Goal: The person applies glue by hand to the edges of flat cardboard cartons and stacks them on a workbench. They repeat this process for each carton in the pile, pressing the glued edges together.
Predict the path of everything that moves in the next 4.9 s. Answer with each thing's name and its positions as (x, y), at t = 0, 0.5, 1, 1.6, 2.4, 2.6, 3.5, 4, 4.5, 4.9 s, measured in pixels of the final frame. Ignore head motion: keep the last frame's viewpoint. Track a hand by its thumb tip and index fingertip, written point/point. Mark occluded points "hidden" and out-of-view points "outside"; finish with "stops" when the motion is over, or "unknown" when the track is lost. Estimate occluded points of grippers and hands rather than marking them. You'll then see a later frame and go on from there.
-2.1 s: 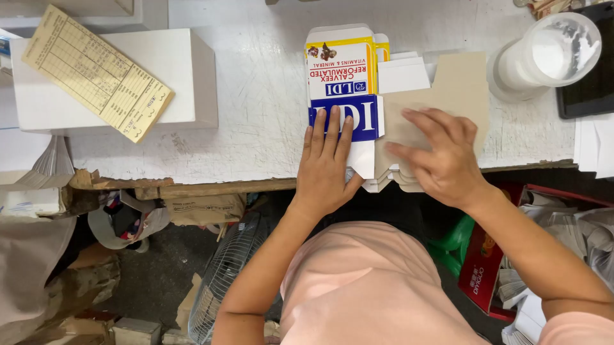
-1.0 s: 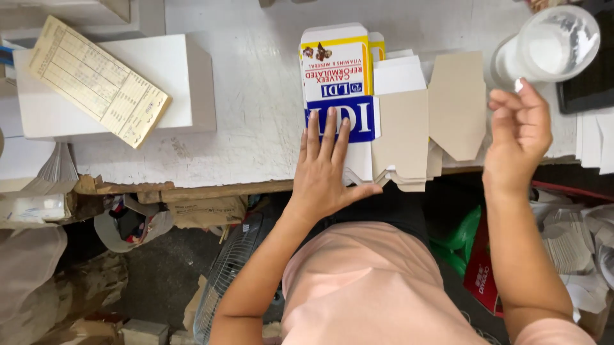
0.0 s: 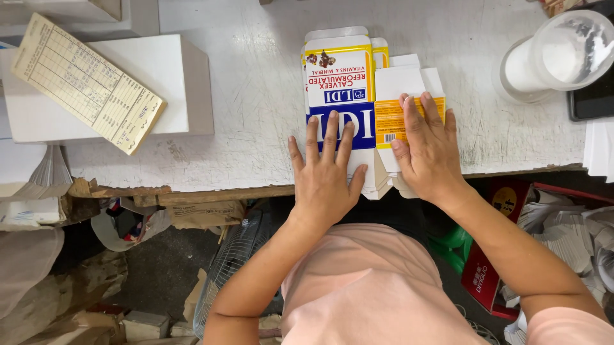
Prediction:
printed LDI cardboard carton: (374, 119) (368, 119) (367, 121) (374, 82) hidden hidden hidden hidden hidden hidden
printed LDI cardboard carton: hidden hidden outside (372, 133) (389, 118) (389, 117) (382, 119) (384, 121) (378, 119) (376, 118)
left hand: (364, 167)/(348, 124) (387, 157)/(379, 117) (386, 158)/(377, 117) (341, 176)/(335, 136) (364, 177)/(349, 122) (366, 177)/(348, 123) (367, 177)/(348, 121) (369, 176)/(348, 121) (373, 171)/(348, 121) (368, 161)/(349, 120)
right hand: (395, 143)/(409, 99) (443, 53)/(452, 9) (483, 11)/(475, 16) (403, 154)/(408, 114) (524, 87)/(549, 62) (532, 91)/(556, 63) (396, 125)/(389, 112) (406, 158)/(395, 146) (418, 143)/(431, 92) (401, 133)/(412, 92)

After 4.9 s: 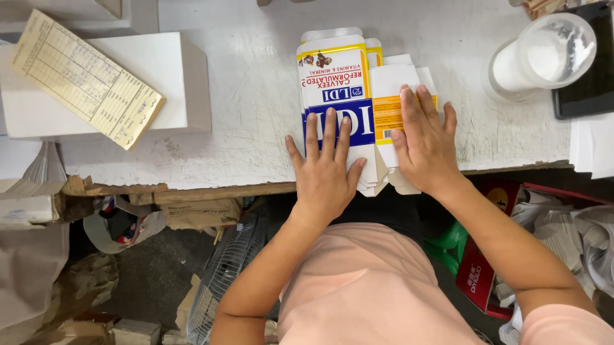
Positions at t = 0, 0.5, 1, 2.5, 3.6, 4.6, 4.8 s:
left hand: (364, 160)/(346, 119) (391, 163)/(380, 119) (385, 157)/(366, 112) (378, 111)/(338, 87) (386, 153)/(379, 112) (354, 165)/(339, 116) (355, 164)/(338, 116)
right hand: (396, 132)/(407, 91) (397, 120)/(418, 63) (395, 139)/(407, 98) (393, 136)/(404, 94) unknown

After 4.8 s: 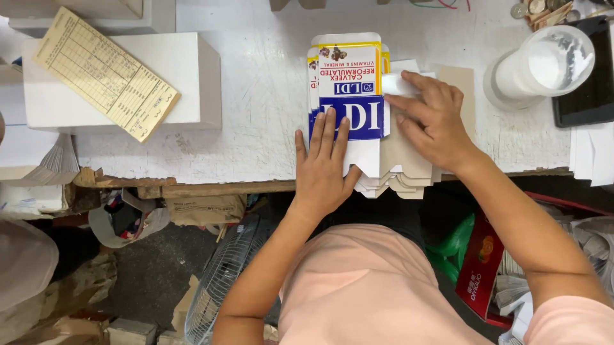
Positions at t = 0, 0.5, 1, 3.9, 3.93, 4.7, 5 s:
printed LDI cardboard carton: (386, 115) (389, 117) (376, 113) (369, 115) (370, 114) (375, 78) hidden
printed LDI cardboard carton: hidden hidden hidden hidden hidden (371, 126) (389, 120)
left hand: (358, 168)/(343, 120) (365, 173)/(342, 120) (359, 160)/(340, 120) (393, 157)/(379, 113) (394, 157)/(380, 113) (346, 166)/(299, 111) (364, 176)/(342, 119)
right hand: (401, 126)/(386, 103) (462, 127)/(473, 98) (406, 135)/(427, 91) unknown

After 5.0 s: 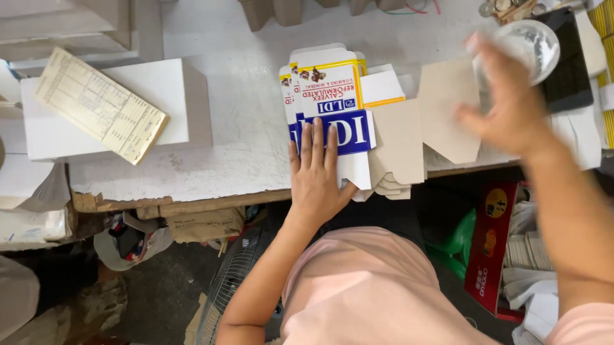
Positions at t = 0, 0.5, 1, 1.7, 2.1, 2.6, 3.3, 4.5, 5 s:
printed LDI cardboard carton: (374, 127) (369, 125) (370, 125) (367, 128) (361, 127) (364, 128) (361, 122) (355, 123) (354, 123)
left hand: (355, 181)/(329, 128) (358, 181)/(324, 131) (360, 181)/(325, 131) (359, 180)/(325, 130) (358, 179)/(328, 129) (357, 181)/(330, 129) (365, 175)/(332, 128) (375, 158)/(365, 120) (375, 158)/(364, 121)
right hand: (455, 111)/(462, 49) (492, 95)/(518, 67) (497, 94)/(515, 71) (429, 120)/(419, 110) (377, 129)/(367, 123) (387, 149)/(371, 143) (385, 140)/(389, 96) unknown

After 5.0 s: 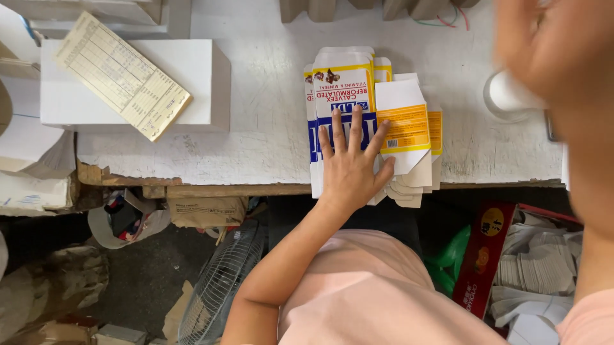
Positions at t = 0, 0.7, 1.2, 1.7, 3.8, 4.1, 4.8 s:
printed LDI cardboard carton: (374, 125) (380, 95) hidden hidden hidden hidden hidden
printed LDI cardboard carton: hidden (385, 132) (384, 128) (387, 128) (376, 123) (375, 123) (387, 90)
left hand: (391, 161)/(385, 124) (356, 173)/(344, 125) (364, 179)/(347, 126) (374, 185)/(346, 128) (392, 166)/(388, 127) (392, 165)/(388, 126) (348, 160)/(334, 125)
right hand: (441, 108)/(432, 60) (391, 161)/(410, 116) (403, 135)/(385, 118) (458, 135)/(468, 105) unknown

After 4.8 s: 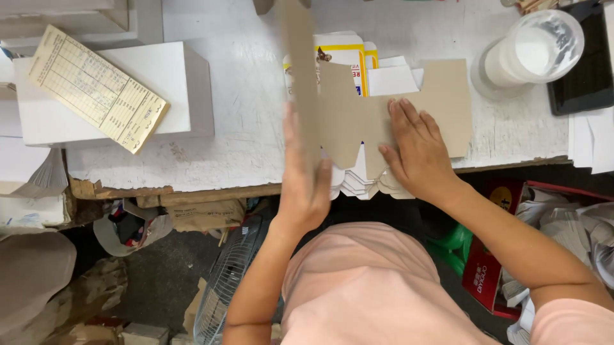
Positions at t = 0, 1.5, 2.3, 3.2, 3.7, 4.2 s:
left hand: (333, 161)/(314, 125) (358, 172)/(334, 119) (369, 174)/(334, 119) (388, 148)/(380, 111) stops
right hand: (384, 149)/(396, 105) (383, 118)/(377, 103) (447, 124)/(463, 86) (395, 123)/(411, 76) unknown

